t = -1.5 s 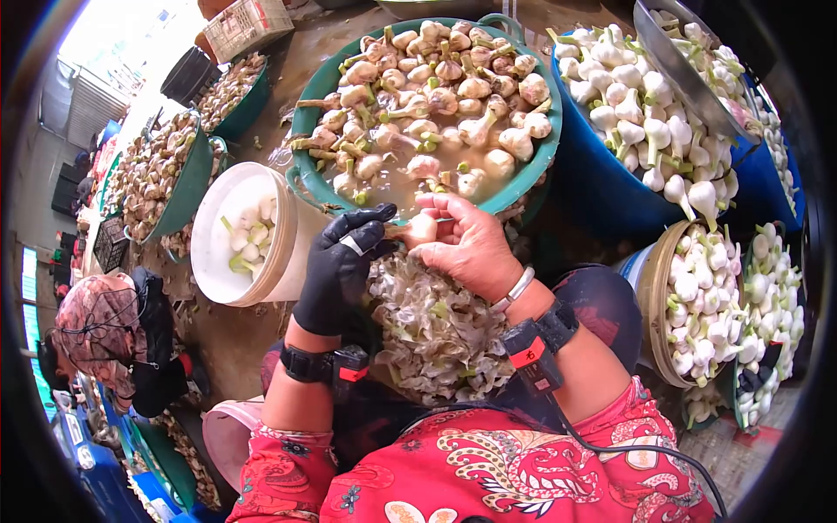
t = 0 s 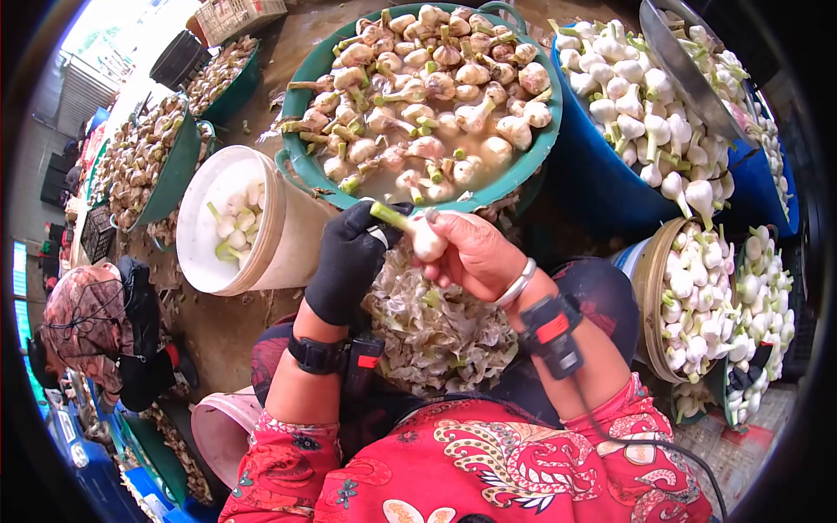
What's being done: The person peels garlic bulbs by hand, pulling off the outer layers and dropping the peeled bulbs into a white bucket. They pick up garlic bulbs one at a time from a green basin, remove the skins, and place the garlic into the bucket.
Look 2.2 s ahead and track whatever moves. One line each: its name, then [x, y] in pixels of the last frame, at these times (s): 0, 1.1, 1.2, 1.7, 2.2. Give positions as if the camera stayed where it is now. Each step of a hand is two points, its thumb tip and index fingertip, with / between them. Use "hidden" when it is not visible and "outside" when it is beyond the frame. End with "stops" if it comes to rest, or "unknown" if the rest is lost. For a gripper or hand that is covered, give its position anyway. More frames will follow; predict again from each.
white garlic bulb with green stalk: [426, 239] [385, 213] [392, 212] hidden hidden
left hand: [399, 230]/[405, 212] [354, 204]/[371, 194] [362, 206]/[378, 196] [333, 201]/[342, 177] [408, 177]/[417, 165]
right hand: [434, 214]/[411, 228] [419, 311]/[417, 302] [417, 275]/[430, 269] [418, 283]/[422, 262] [434, 242]/[441, 195]

